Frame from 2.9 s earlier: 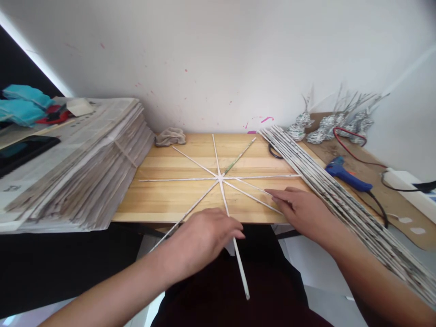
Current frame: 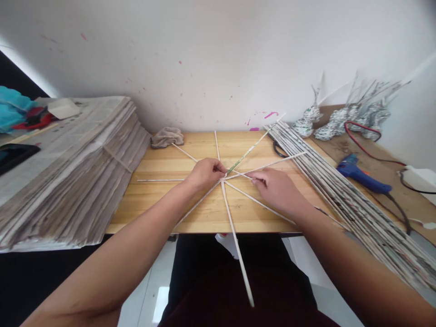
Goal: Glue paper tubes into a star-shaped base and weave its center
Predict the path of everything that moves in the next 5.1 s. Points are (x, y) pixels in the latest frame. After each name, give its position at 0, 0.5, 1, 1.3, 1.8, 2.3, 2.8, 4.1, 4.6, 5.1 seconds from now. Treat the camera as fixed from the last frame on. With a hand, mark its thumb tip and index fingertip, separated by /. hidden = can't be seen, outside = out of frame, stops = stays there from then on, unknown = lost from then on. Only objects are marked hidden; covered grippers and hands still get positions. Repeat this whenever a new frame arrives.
long thin paper weaving tube: (296, 200) (294, 201) (294, 204) (293, 201) (289, 197) (287, 212) (311, 184) (307, 182) (303, 182) (302, 182)
right hand: (257, 178)/(246, 177) (246, 180)/(238, 181) (245, 181)/(234, 177) (245, 181)/(232, 177) (236, 177)/(228, 177) (241, 183)/(235, 182) (246, 178)/(234, 178) (233, 174)/(227, 170) (233, 175)/(227, 173) (233, 175)/(227, 175)

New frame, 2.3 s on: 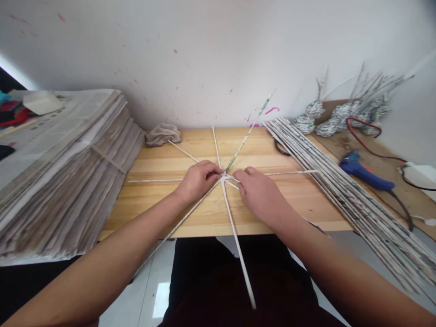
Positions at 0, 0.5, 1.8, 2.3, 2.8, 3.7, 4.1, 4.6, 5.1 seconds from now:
long thin paper weaving tube: (293, 213) (318, 184) (314, 182) (310, 181) (308, 182) (312, 187) (324, 189) stops
right hand: (244, 183)/(237, 182) (248, 178)/(236, 178) (235, 173)/(229, 169) (235, 174)/(229, 172) (235, 174)/(228, 174) (234, 178)/(225, 180) stops

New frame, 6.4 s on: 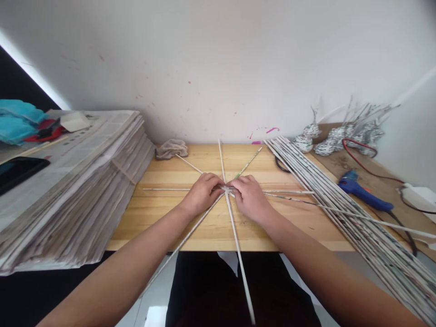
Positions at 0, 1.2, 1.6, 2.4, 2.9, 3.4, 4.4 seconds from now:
right hand: (234, 188)/(227, 187) (234, 189)/(227, 188) (237, 186)/(236, 189) (235, 186)/(235, 188) (235, 186)/(228, 187) (235, 186)/(228, 187) (235, 190)/(223, 190)

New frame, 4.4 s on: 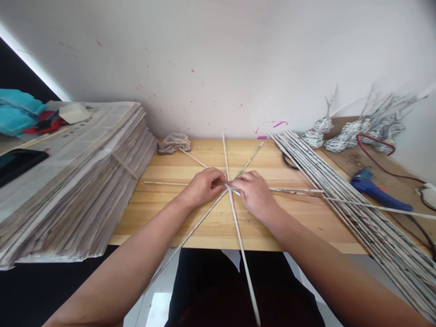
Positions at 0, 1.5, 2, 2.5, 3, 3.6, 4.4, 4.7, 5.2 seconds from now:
star-shaped paper tube base: (230, 188) (230, 187) (230, 187) (230, 187) (230, 187) (231, 187) (243, 187) (237, 184) (234, 184)
long thin paper weaving tube: (324, 198) (324, 199) (328, 200) (328, 200) (325, 199) (319, 199) (329, 207) stops
left hand: (224, 186)/(226, 184) (224, 181)/(225, 183) (228, 185)/(225, 186) (227, 186)/(226, 187) (223, 183)/(226, 184) (229, 186)/(229, 185) (242, 187)/(239, 188) (234, 182)/(232, 185) (230, 177)/(232, 179)
right hand: (240, 187)/(227, 187) (240, 183)/(230, 183) (240, 186)/(230, 185) (240, 186)/(230, 186) (241, 188)/(228, 187) (244, 186)/(228, 183) (256, 190)/(241, 185) (248, 187)/(233, 181) (243, 184)/(233, 182)

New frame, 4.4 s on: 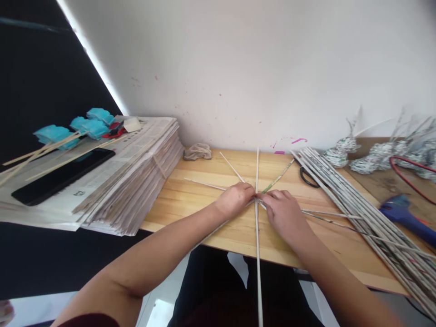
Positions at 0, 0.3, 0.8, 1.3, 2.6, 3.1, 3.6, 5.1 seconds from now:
star-shaped paper tube base: (257, 198) (251, 194) (249, 194) stops
long thin paper weaving tube: (347, 229) (347, 228) (347, 227) (339, 223) (340, 224) stops
left hand: (256, 198)/(253, 198) (249, 192)/(246, 194) (245, 186)/(247, 189) (245, 187)/(246, 188) (246, 189)/(246, 189) (245, 188)/(247, 189) (242, 186)/(245, 187) (239, 184)/(243, 186)
right hand: (269, 203)/(255, 196) (262, 199)/(247, 191) (257, 195)/(247, 192) (255, 193)/(248, 192) (253, 190)/(249, 189) stops

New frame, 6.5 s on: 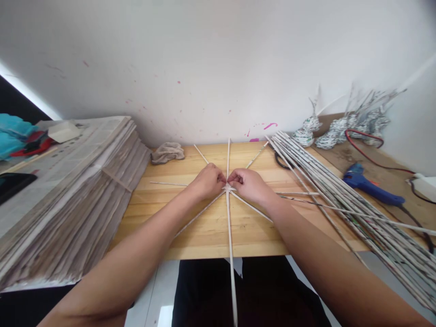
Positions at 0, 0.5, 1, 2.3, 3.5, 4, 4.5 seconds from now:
long thin paper weaving tube: (320, 205) (315, 204) (318, 205) (320, 205) (324, 208) (308, 204) (321, 208)
blue hot glue gun: (370, 186) (370, 186) (370, 186) (370, 186) (370, 186) (364, 183) outside
left hand: (222, 182)/(224, 183) (221, 184)/(222, 186) (222, 187)/(224, 185) (227, 190)/(230, 189) stops
right hand: (232, 182)/(229, 183) (232, 183)/(227, 185) (232, 184)/(227, 185) (237, 185)/(229, 187) (262, 188)/(261, 185) (371, 197)/(366, 180) (424, 172)/(431, 167)

